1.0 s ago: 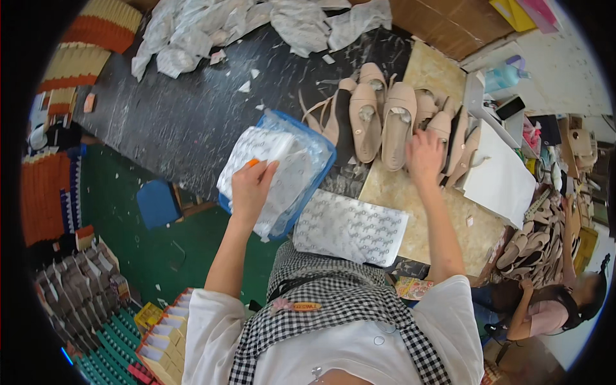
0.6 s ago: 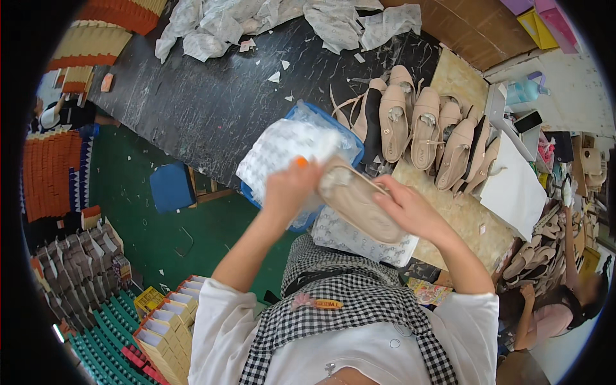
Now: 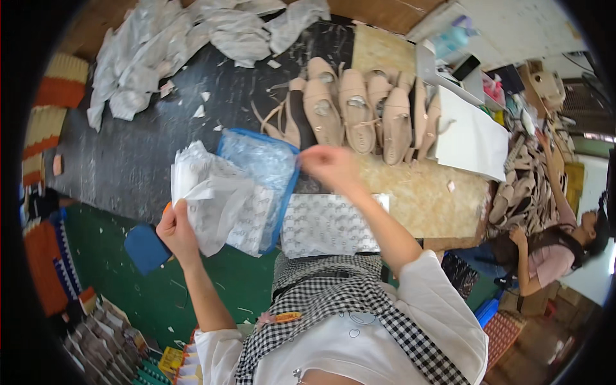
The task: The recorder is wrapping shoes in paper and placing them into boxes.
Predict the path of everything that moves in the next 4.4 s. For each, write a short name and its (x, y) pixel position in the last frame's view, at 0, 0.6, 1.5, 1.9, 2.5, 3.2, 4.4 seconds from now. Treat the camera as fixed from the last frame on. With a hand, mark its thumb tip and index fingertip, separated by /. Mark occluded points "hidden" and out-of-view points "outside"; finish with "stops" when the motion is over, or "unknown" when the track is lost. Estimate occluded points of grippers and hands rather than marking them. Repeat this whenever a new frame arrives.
stack of white printed wrapping paper: (210, 195) (237, 182) (141, 204) (231, 203) (228, 198) (236, 187) (237, 197)
beige flat shoe: (378, 101) (378, 101) (378, 101) (387, 105) (260, 225) hidden hidden
beige flat shoe with strap: (357, 112) (357, 112) (357, 112) (357, 112) (357, 112) (382, 115) hidden
left hand: (181, 199)/(186, 205) (237, 179)/(225, 195) (115, 215)/(127, 220) (205, 198)/(198, 217) (264, 209)/(259, 212) (232, 185)/(221, 201) (229, 187)/(222, 202)
right hand: (306, 163)/(304, 156) (387, 170)/(389, 157) (111, 157)/(110, 149) (371, 137)/(378, 139) (303, 203)/(283, 195) (392, 135)/(395, 128) (366, 127)/(370, 123)

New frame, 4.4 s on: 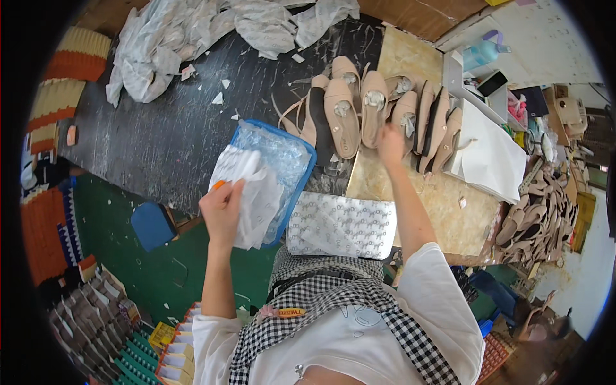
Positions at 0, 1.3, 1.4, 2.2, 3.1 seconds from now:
stack of white printed wrapping paper: (245, 193) (271, 165) (275, 165) (282, 174) (269, 167)
beige flat shoe with strap: (448, 140) (448, 140) (448, 140) (437, 153) (326, 229)
left hand: (238, 182)/(230, 196) (250, 154)/(234, 172) (251, 154)/(234, 172) (277, 160)/(263, 172) (279, 179)/(274, 175)
right hand: (383, 130)/(387, 126) (435, 160)/(439, 159) (457, 164)/(464, 165) (439, 179)/(443, 174) (387, 252)/(367, 239)

